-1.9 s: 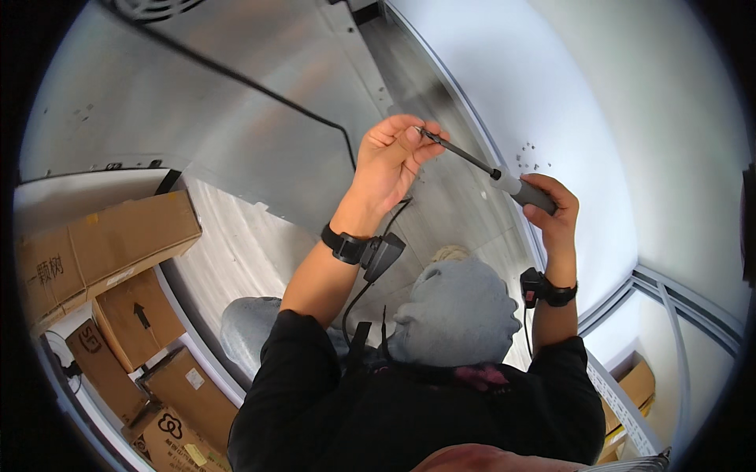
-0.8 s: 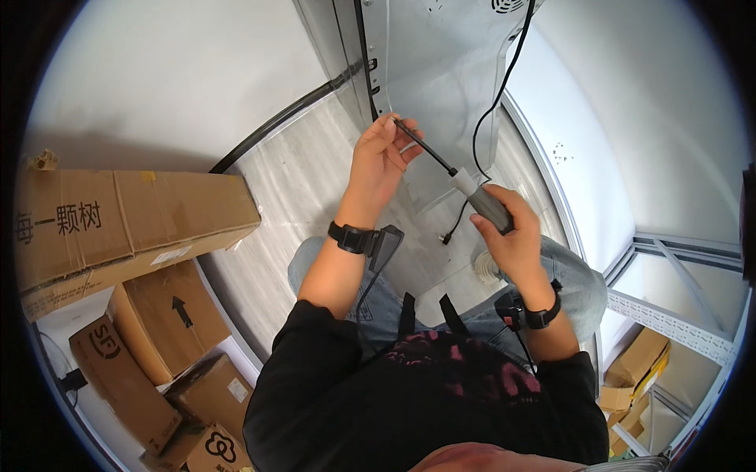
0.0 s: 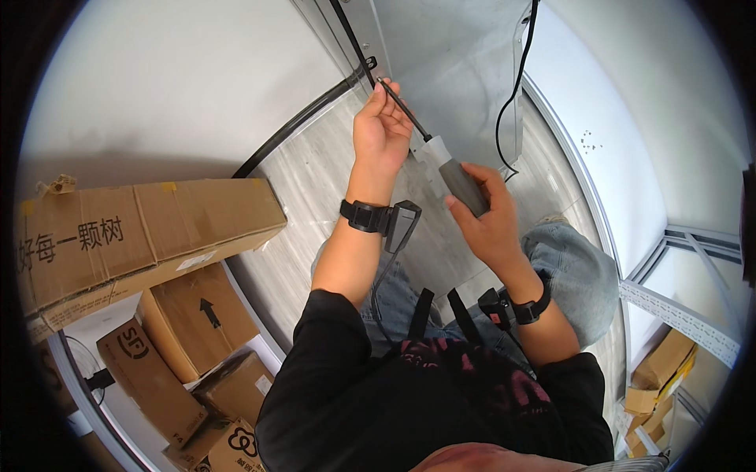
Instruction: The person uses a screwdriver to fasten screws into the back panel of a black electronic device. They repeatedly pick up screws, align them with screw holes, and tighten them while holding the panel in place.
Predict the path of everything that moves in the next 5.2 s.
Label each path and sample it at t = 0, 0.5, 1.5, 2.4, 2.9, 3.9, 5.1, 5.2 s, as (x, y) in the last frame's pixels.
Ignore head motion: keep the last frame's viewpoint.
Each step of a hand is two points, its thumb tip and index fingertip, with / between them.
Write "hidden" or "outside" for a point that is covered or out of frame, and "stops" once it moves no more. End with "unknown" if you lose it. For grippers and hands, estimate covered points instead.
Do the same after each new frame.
gray-handled screwdriver: (435, 147) (434, 144) (433, 140) (433, 138) (447, 147) (630, 151) (594, 170) (591, 168)
left hand: (377, 86)/(385, 83) (385, 94)/(398, 89) (394, 98)/(409, 97) (400, 94)/(407, 106) (408, 104)/(416, 107) (588, 138)/(587, 133) (565, 135)/(565, 134) (564, 134)/(563, 134)
right hand: (452, 198)/(465, 168) (456, 196)/(470, 165) (477, 185)/(470, 183) (456, 190)/(474, 172) (486, 190)/(480, 188) (634, 166)/(628, 163) (598, 181)/(593, 179) (596, 179)/(591, 177)

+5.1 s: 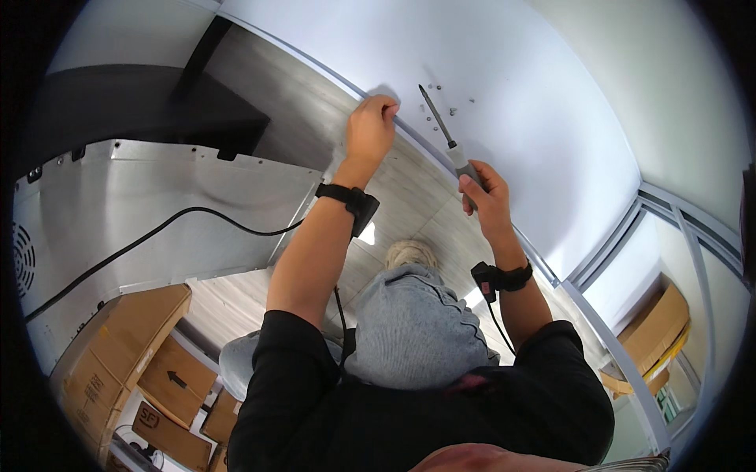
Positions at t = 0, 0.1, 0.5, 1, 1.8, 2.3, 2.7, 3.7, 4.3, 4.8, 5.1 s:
gray-handled screwdriver: (456, 153) (449, 151) (382, 162) (340, 165) (141, 179) (193, 211) (191, 179) (182, 166) (182, 164) (187, 158) (184, 153)
small metal screw: hidden hidden (313, 125) (249, 144) (119, 141) (159, 144) (140, 123) (138, 126) (114, 146) (122, 138) (115, 149)
left hand: (392, 106)/(391, 103) (388, 106)/(388, 105) (297, 122)/(307, 113) (240, 149)/(246, 140) (112, 144)/(122, 132) (149, 149)/(164, 133) (143, 133)/(152, 115) (140, 133)/(151, 116) (142, 129)/(155, 112) stops
right hand: (463, 175)/(460, 166) (456, 175)/(455, 164) (403, 188)/(399, 163) (366, 189)/(357, 161) (204, 228)/(164, 168) (234, 263)/(234, 228) (212, 237)/(214, 205) (200, 211)/(213, 180) (198, 212)/(221, 173) (213, 196)/(239, 160) (201, 204)/(236, 157)

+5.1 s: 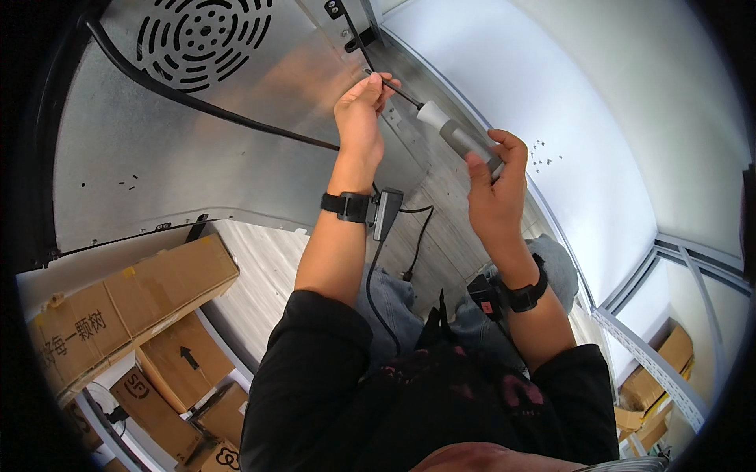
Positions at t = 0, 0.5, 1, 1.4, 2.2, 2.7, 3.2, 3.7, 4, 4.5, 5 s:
gray-handled screwdriver: (431, 114) (425, 115) (420, 119) (418, 120) (461, 110) (608, 152) (578, 209) (572, 211) (571, 211) (572, 211) (519, 191)
small metal screw: hidden hidden hidden hidden hidden hidden hidden (539, 161) (541, 160) (535, 141) (476, 146)
left hand: (372, 76)/(387, 77) (373, 74)/(389, 75) (374, 76)/(388, 79) (364, 81)/(380, 78) (381, 82)/(393, 77) (526, 140)/(526, 135) (529, 144)/(530, 136) (536, 161)/(542, 158) (539, 160)/(542, 158) (532, 144)/(538, 141) (469, 143)/(474, 145)
right hand: (467, 151)/(490, 135) (455, 160)/(474, 154) (449, 159)/(467, 155) (466, 136)/(444, 164) (516, 145)/(488, 165) (621, 189)/(609, 169) (579, 235)/(580, 217) (572, 236)/(574, 220) (570, 236)/(572, 220) (571, 235)/(573, 220) (534, 211)/(531, 195)

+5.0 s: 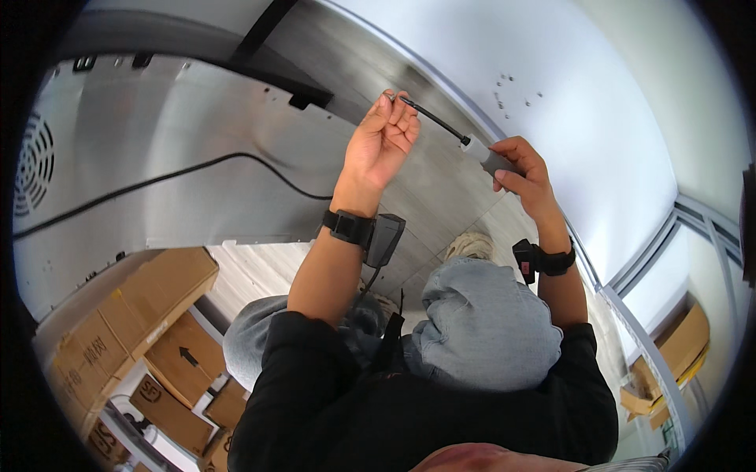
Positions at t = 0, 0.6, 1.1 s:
gray-handled screwdriver: (474, 147) (411, 136) (372, 125)
small metal screw: (392, 97) (334, 118) (333, 110)
left hand: (381, 96)/(390, 95) (325, 119)/(333, 115) (327, 109)/(335, 107)
right hand: (499, 174)/(493, 151) (449, 157)/(439, 136) (406, 140)/(401, 119)

